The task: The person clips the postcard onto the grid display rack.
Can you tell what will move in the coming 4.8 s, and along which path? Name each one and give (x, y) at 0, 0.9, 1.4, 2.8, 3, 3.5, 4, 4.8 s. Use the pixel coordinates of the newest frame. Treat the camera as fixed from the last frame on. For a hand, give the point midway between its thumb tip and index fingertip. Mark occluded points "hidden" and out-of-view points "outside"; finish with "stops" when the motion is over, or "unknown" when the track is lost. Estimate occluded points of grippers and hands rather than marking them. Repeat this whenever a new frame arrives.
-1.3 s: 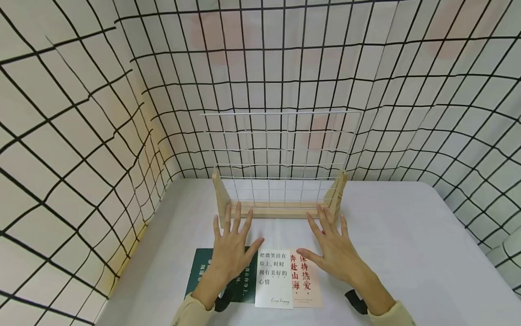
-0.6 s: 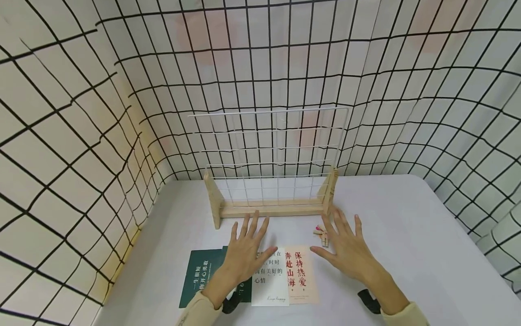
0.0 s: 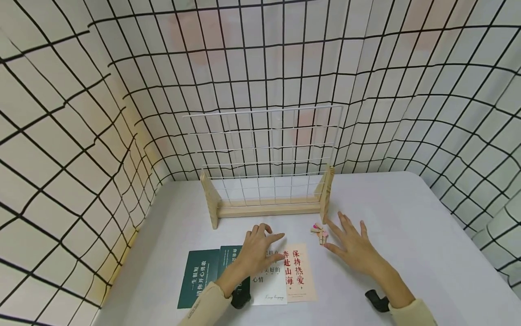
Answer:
pink postcard with red writing: (298, 273) (298, 273) (298, 273) (301, 273) (304, 275) (304, 267) (304, 266) (303, 260)
white postcard with black writing: (269, 275) (269, 275) (269, 275) (269, 275) (269, 275) (275, 270) stops
left hand: (288, 244) (290, 249) (291, 250) (291, 253) (296, 254) (295, 241) (292, 238) (291, 231)

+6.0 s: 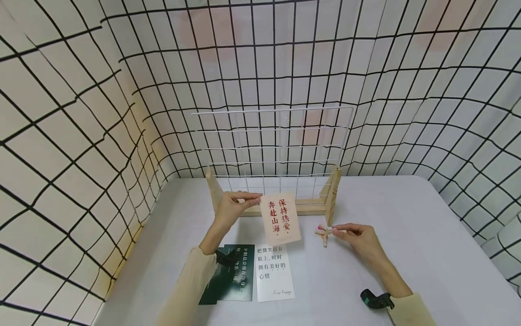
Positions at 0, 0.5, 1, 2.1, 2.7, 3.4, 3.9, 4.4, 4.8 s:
pink postcard with red writing: (280, 218) (244, 187) (232, 164) (236, 155) stops
wooden clip with pale pink heart: (329, 229) (317, 223) (301, 207) (260, 132) (248, 127) (245, 128) stops
left hand: (264, 198) (224, 169) (212, 145) (214, 134) (215, 133) (217, 132) (215, 131) (221, 144) (239, 173)
right hand: (337, 229) (324, 222) (304, 205) (264, 131) (252, 125) (249, 126) (248, 126) (262, 132) (291, 158)

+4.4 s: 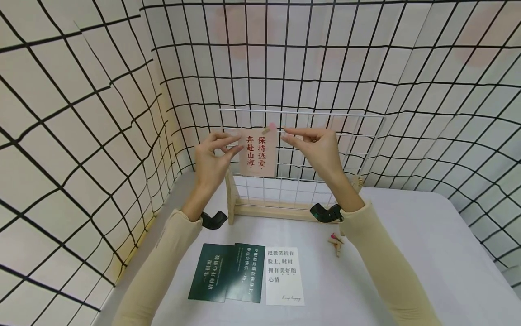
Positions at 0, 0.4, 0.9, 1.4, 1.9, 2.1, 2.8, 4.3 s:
wooden clip with magenta heart: (335, 237) (335, 237) (335, 237) (335, 237) (337, 236) (337, 235) (350, 239) (352, 240)
left hand: (245, 142) (260, 173) (272, 219) (276, 242) (273, 249) (274, 249) (284, 250) (285, 252)
right hand: (289, 134) (314, 163) (339, 209) (339, 230) (338, 233) (339, 234) (353, 238) (356, 237)

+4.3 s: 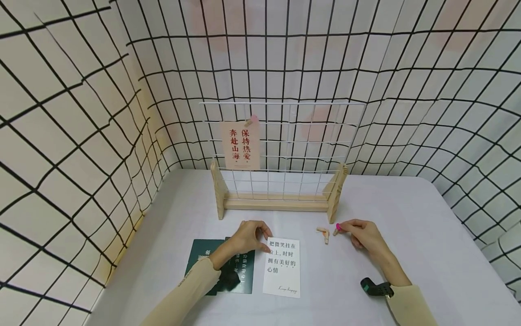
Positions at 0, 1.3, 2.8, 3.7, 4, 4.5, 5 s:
white postcard with black writing: (282, 266) (286, 239) (309, 190) (307, 175) (310, 166) (312, 157) (312, 148)
wooden clip with magenta heart: (338, 228) (337, 231) (334, 195) (338, 167) (339, 154) (339, 138) (342, 124)
left hand: (275, 244) (275, 216) (298, 169) (296, 155) (299, 145) (302, 136) (305, 130)
right hand: (343, 225) (341, 228) (340, 192) (346, 166) (348, 153) (347, 138) (349, 124)

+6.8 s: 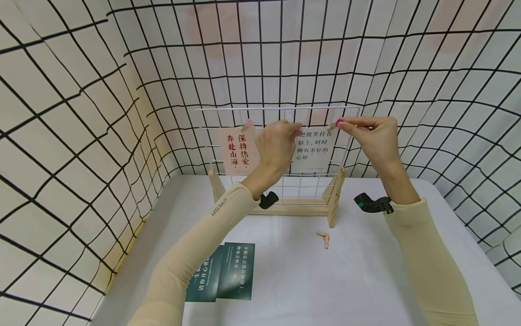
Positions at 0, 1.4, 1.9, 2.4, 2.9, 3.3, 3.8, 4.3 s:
plain wooden clip: (326, 242) (326, 242) (326, 242) (326, 242) (324, 242) (327, 243) (331, 247) (337, 253)
left hand: (305, 128) (264, 176) (241, 214) (230, 240) (232, 244) (234, 244) (238, 244) (237, 247)
right hand: (342, 123) (338, 188) (330, 228) (329, 237) (329, 239) (332, 242) (337, 244) (340, 247)

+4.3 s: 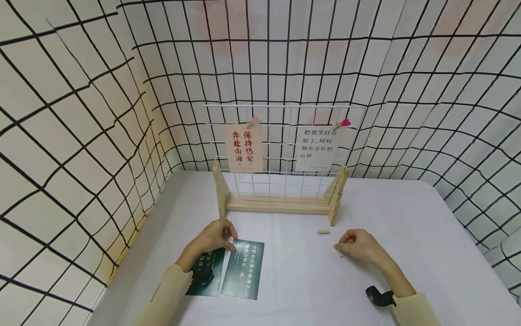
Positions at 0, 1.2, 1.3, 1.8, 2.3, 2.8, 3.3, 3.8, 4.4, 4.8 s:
dark green postcard: (243, 269) (252, 248) (252, 249) (253, 255) (252, 245) (251, 234) (249, 211) (249, 197) (250, 191) (254, 187)
plain wooden clip: (339, 251) (353, 241) (353, 242) (352, 242) (352, 246) (350, 246) (329, 231) (297, 206) (271, 180) (273, 174)
left hand: (239, 244) (236, 229) (235, 230) (234, 239) (231, 231) (228, 225) (225, 213) (227, 204) (231, 200) (235, 197)
right hand: (341, 245) (353, 236) (354, 235) (353, 238) (355, 241) (355, 241) (337, 228) (304, 205) (279, 178) (280, 174)

